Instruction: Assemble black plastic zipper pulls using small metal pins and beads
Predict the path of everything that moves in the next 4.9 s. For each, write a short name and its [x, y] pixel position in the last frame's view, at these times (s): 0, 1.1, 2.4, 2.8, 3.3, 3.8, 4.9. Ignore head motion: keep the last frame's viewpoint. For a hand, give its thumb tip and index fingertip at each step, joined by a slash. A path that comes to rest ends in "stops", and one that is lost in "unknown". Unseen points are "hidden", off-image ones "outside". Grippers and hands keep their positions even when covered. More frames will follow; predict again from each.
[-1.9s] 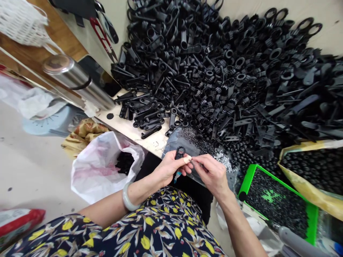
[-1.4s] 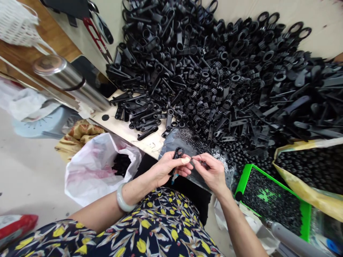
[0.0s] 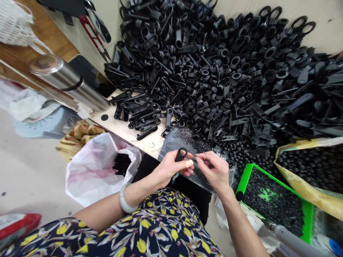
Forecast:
black plastic pull with ring end: [180, 157] [184, 164] [185, 157] [182, 154] [182, 155] [180, 156] [179, 155]
small metal pin: [195, 156] [188, 162] [187, 159] [189, 160] [187, 160] [186, 161] [183, 159]
left hand: [195, 162]/[192, 157] [189, 173]/[187, 165] [191, 160]/[191, 159] [187, 159]/[189, 155] [186, 160]/[188, 157] [186, 158]/[186, 158] [184, 158]/[185, 156]
right hand: [199, 158]/[197, 158] [194, 166]/[187, 162] [194, 167]/[186, 159] [200, 170]/[192, 159] [198, 169]/[190, 159] [200, 171]/[190, 159] [194, 169]/[185, 158]

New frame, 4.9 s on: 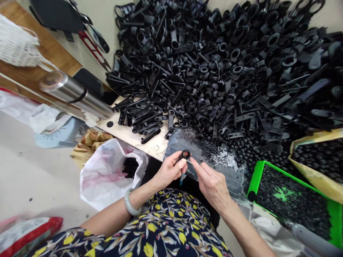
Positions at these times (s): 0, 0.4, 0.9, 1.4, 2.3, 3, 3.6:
small metal pin: [189, 161] [189, 162] [189, 164] [189, 166] [187, 169] [187, 162] [187, 164]
right hand: [201, 170]/[190, 159] [204, 172]/[192, 160] [202, 176]/[191, 163] [198, 176]/[189, 167] [198, 182]/[188, 171] [199, 173]/[189, 162] [198, 175]/[189, 166]

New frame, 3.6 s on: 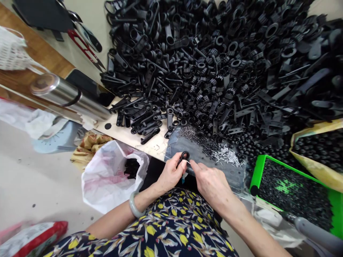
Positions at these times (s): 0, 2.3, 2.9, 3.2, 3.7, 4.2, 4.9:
black plastic pull with ring end: [182, 158] hidden hidden [196, 164] [202, 161] [200, 160] [201, 158]
flat black plastic lever: hidden hidden hidden [210, 159] [221, 161] [205, 167] [206, 171]
right hand: [200, 173]/[190, 164] [257, 156]/[252, 154] [243, 130]/[236, 125] [225, 168]/[217, 159] [219, 174]/[220, 166] [207, 176]/[206, 167] [207, 177]/[207, 168]

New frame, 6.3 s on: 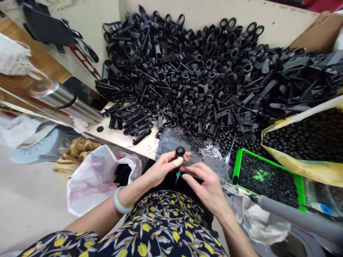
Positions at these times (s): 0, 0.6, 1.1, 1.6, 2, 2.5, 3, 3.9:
black plastic pull with ring end: [179, 156] [183, 166] [184, 163] [183, 165] [186, 162] [184, 165] [181, 163] [170, 156]
left hand: [186, 160]/[190, 162] [188, 177]/[185, 181] [189, 174]/[190, 173] [187, 174]/[191, 171] [185, 167]/[190, 161] [185, 175]/[188, 177] [181, 172]/[187, 166] [174, 158]/[176, 155]
right hand: [186, 173]/[185, 169] [183, 172]/[178, 161] [182, 168]/[179, 158] [181, 168]/[179, 160] [186, 165]/[183, 155] [183, 170]/[181, 164] [179, 168]/[176, 158] [176, 167]/[172, 163]

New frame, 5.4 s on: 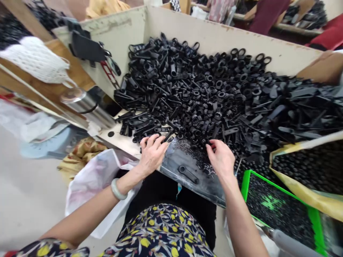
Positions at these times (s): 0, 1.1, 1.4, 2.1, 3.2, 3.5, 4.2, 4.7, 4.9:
black plastic pull with ring end: [168, 136] [175, 159] [177, 169] [180, 167] [185, 178] [185, 170] [186, 175] [190, 169] [190, 169]
flat black plastic lever: hidden hidden [191, 171] [186, 172] [188, 180] [189, 177] [189, 180] [199, 167] [187, 185]
left hand: [164, 148]/[169, 145] [197, 162]/[199, 168] [183, 157]/[183, 153] [184, 177]/[187, 157] [187, 188]/[188, 160] [189, 178]/[193, 160] [189, 179]/[195, 166] [171, 164]/[173, 157] [188, 179]/[192, 177]

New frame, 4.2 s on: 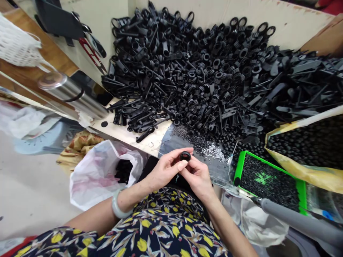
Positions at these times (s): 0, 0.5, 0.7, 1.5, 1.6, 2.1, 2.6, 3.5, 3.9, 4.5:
black plastic pull with ring end: [184, 158] [187, 152] stops
flat black plastic lever: [187, 163] [196, 151] [184, 167] [185, 143] [188, 143] [188, 149] [192, 149] stops
black plastic pull with ring end: hidden hidden hidden hidden hidden hidden hidden [170, 94] [169, 116] [176, 147]
left hand: [187, 162]/[193, 149] [169, 149]/[171, 143] [186, 162]/[190, 160] [181, 147]/[181, 140] [183, 146]/[184, 140] [183, 158]/[189, 153] [173, 117]/[176, 114] [168, 100]/[171, 96] [170, 117]/[167, 119] [182, 138]/[183, 139]
right hand: [178, 163]/[178, 172] [194, 159]/[193, 159] [181, 170]/[181, 170] [196, 149]/[192, 149] [198, 146]/[193, 144] [195, 156]/[194, 157] [195, 157]/[194, 159] [192, 140]/[191, 138] [195, 135]/[195, 131] [205, 133]/[203, 131]

